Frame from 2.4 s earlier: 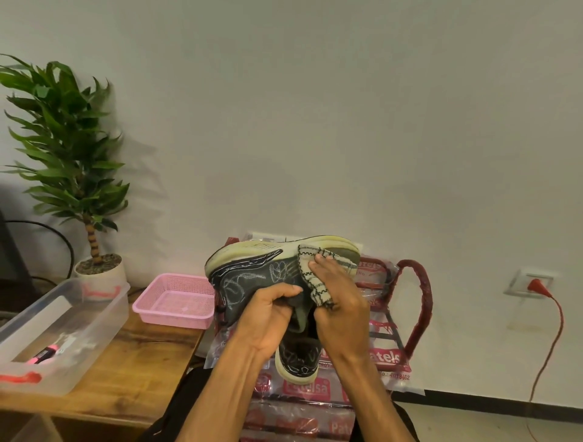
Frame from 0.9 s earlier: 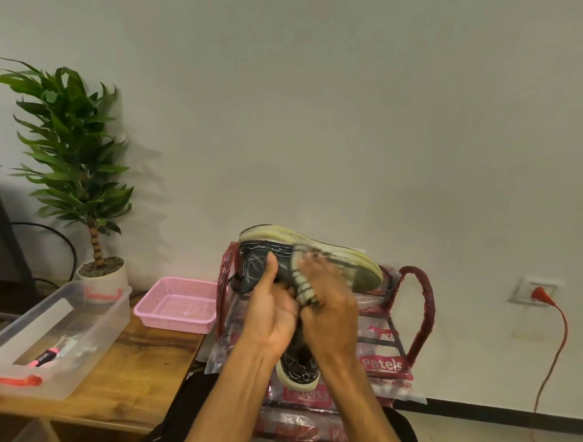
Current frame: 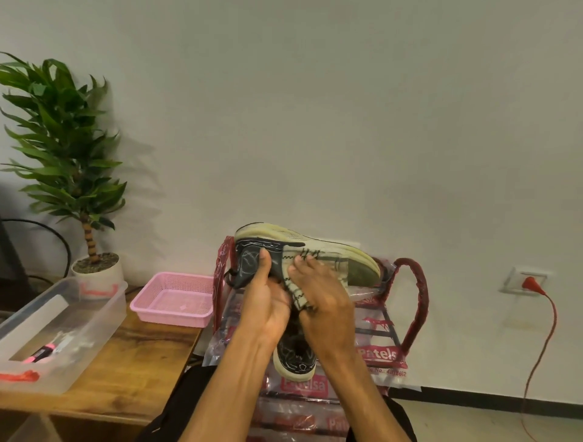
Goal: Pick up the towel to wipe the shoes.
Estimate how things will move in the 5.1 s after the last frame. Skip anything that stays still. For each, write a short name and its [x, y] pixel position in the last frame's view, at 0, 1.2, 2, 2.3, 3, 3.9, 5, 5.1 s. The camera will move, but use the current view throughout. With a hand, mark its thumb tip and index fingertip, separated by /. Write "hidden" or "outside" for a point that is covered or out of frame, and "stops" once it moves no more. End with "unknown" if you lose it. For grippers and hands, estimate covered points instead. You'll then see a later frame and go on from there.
dark gray sneaker with cream sole: [302, 259] [298, 268] [297, 268] [297, 270] [294, 274] [303, 278] [310, 275] [304, 276]
cream towel with dark stripes: [308, 272] [303, 286] [317, 280] [322, 285] [329, 290] [335, 291] [313, 296] [327, 291]
left hand: [269, 251]/[290, 252] [272, 261]/[294, 267] [284, 262]/[303, 265] [290, 267]/[306, 267] [294, 269]/[305, 269] [293, 273]/[310, 275] [291, 265]/[311, 270] [293, 268]/[311, 270]
right hand: [310, 299]/[292, 265] [304, 312]/[297, 269] [312, 310]/[317, 261] [316, 314]/[321, 265] [306, 295]/[324, 267] [314, 302]/[326, 273] [307, 324]/[306, 275] [323, 317]/[323, 268]

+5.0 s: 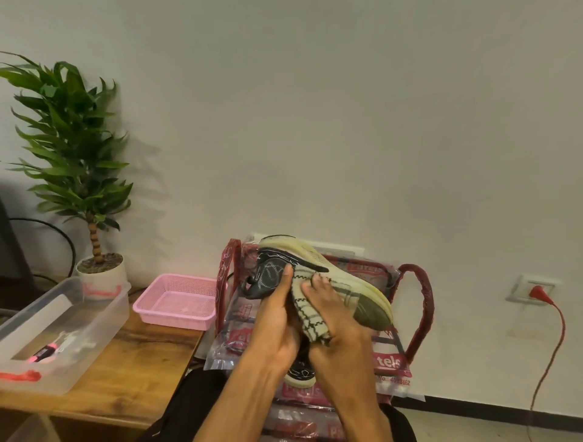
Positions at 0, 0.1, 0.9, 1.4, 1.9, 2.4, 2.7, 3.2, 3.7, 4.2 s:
dark gray sneaker with cream sole: [314, 280] [308, 280] [307, 279] [307, 288] [306, 277] [306, 267] [307, 267] [299, 254] [298, 245] [306, 258]
cream towel with dark stripes: [317, 301] [331, 296] [334, 294] [349, 302] [342, 288] [344, 278] [343, 275] [329, 265] [334, 263] [324, 277]
left hand: [295, 269]/[315, 275] [297, 272]/[315, 275] [299, 264]/[315, 267] [282, 259]/[310, 275] [294, 259]/[319, 269] [297, 252]/[315, 257] [302, 253]/[319, 256] [298, 250]/[311, 242] [297, 243]/[310, 238] [279, 248]/[309, 250]
right hand: [310, 329]/[311, 279] [327, 322]/[327, 273] [328, 327]/[333, 272] [329, 305]/[342, 281] [327, 308]/[331, 270] [335, 305]/[333, 261] [334, 298]/[334, 256] [321, 287]/[324, 238] [326, 287]/[327, 239] [321, 313]/[319, 255]

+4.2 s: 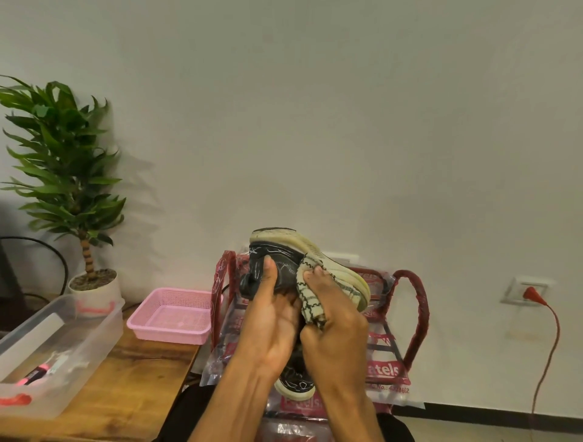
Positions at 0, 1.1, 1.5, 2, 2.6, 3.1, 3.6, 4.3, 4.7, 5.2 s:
dark gray sneaker with cream sole: [299, 269] [299, 278] [295, 274] [298, 277] [294, 281] [297, 281] [306, 274] [311, 269] [310, 263] [307, 262]
cream towel with dark stripes: [316, 288] [338, 283] [316, 286] [314, 277] [325, 294] [334, 297] [343, 292] [335, 267] [330, 261] [337, 266]
left hand: [271, 260]/[302, 260] [271, 260]/[297, 262] [272, 264]/[304, 266] [277, 268]/[305, 267] [247, 259]/[291, 266] [256, 258]/[302, 267] [292, 273]/[311, 263] [317, 285]/[330, 277] [318, 271]/[337, 267] [317, 277]/[332, 268]
right hand: [315, 323]/[311, 266] [334, 312]/[334, 260] [310, 301]/[302, 270] [306, 300]/[294, 263] [325, 324]/[318, 272] [331, 327]/[332, 274] [337, 319]/[343, 273] [329, 302]/[314, 251] [320, 288]/[311, 243] [331, 289]/[325, 250]

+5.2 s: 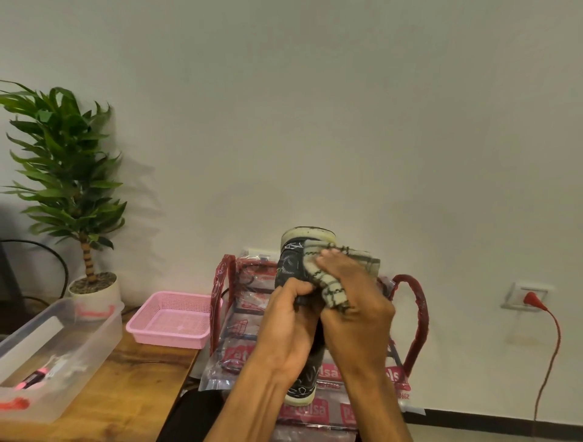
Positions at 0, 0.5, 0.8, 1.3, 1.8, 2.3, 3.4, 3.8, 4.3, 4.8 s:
cream towel with dark stripes: [335, 270] [343, 272] [352, 271] [342, 267] [330, 276] [346, 269] [354, 264] [350, 264] [344, 277] [341, 270]
left hand: [315, 281]/[330, 272] [313, 278]/[330, 261] [303, 278]/[315, 256] [307, 276]/[324, 257] [304, 278]/[322, 262] [305, 278]/[318, 259] [312, 277]/[324, 257] [313, 276]/[327, 256] [304, 275]/[327, 258] [305, 262]/[321, 252]
right hand: [330, 293]/[324, 254] [337, 290]/[327, 262] [344, 287]/[336, 260] [326, 276]/[318, 259] [306, 285]/[304, 275] [334, 277]/[328, 264] [341, 273]/[337, 255] [338, 271]/[330, 254] [335, 292]/[325, 284] [333, 281]/[342, 244]

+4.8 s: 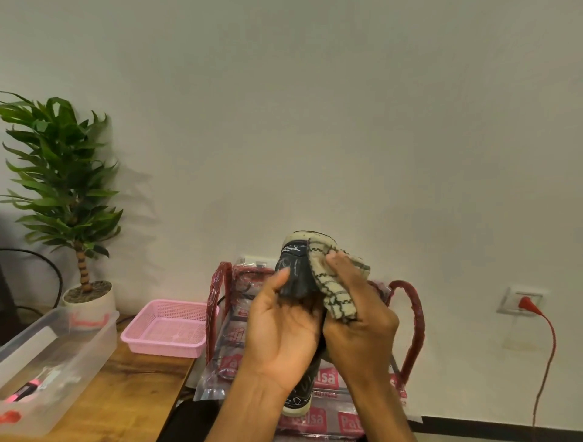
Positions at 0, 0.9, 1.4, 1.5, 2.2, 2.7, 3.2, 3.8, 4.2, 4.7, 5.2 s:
dark gray sneaker with cream sole: [303, 271] [300, 268] [302, 264] [301, 261] [297, 262] [295, 267] [277, 263] [284, 267] [288, 268] [295, 262] [290, 260]
cream towel with dark stripes: [335, 278] [336, 276] [304, 283] [307, 291] [329, 292] [355, 286] [314, 282] [331, 268] [327, 272] [315, 295] [314, 283]
left hand: [300, 270]/[316, 260] [300, 282]/[313, 261] [315, 270]/[327, 272] [300, 276]/[320, 274] [285, 265]/[308, 256] [315, 279]/[315, 255] [321, 295]/[320, 256] [311, 301]/[316, 258] [279, 254]/[313, 249] [279, 253]/[331, 265] [286, 261]/[320, 260]
right hand: [327, 289]/[336, 252] [327, 290]/[335, 249] [297, 306]/[288, 270] [299, 310]/[298, 276] [324, 300]/[322, 275] [346, 299]/[353, 264] [312, 298]/[305, 263] [330, 280]/[326, 250] [324, 291]/[317, 254] [309, 299]/[300, 292] [305, 290]/[300, 271]

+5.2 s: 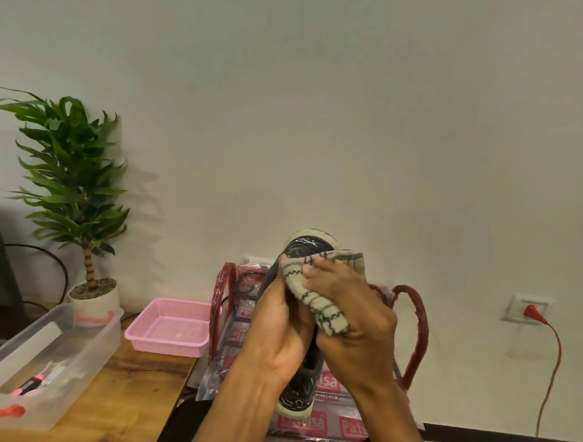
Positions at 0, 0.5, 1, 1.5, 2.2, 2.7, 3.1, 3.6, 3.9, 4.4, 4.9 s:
dark gray sneaker with cream sole: [296, 262] [293, 268] [289, 266] [287, 272] [263, 284] [257, 285] [251, 286] [255, 284] [259, 284] [263, 280] [281, 275]
cream towel with dark stripes: [321, 286] [332, 270] [333, 271] [348, 270] [324, 273] [325, 269] [325, 269] [350, 271] [335, 273] [321, 282] [351, 284]
left hand: [292, 263]/[327, 263] [293, 261]/[324, 258] [290, 261]/[319, 257] [301, 271]/[313, 260] [327, 284]/[337, 281] [323, 287]/[337, 286] [323, 297]/[337, 294] [323, 288]/[338, 284] [327, 287]/[340, 292] [311, 281]/[328, 276] [297, 269]/[322, 262]
right hand: [312, 293]/[307, 273] [321, 268]/[318, 262] [318, 269]/[315, 266] [352, 289]/[345, 252] [314, 283]/[305, 261] [319, 283]/[310, 257] [329, 278]/[317, 253] [348, 287]/[345, 253] [331, 289]/[330, 250] [318, 301]/[313, 264] [348, 303]/[343, 268]

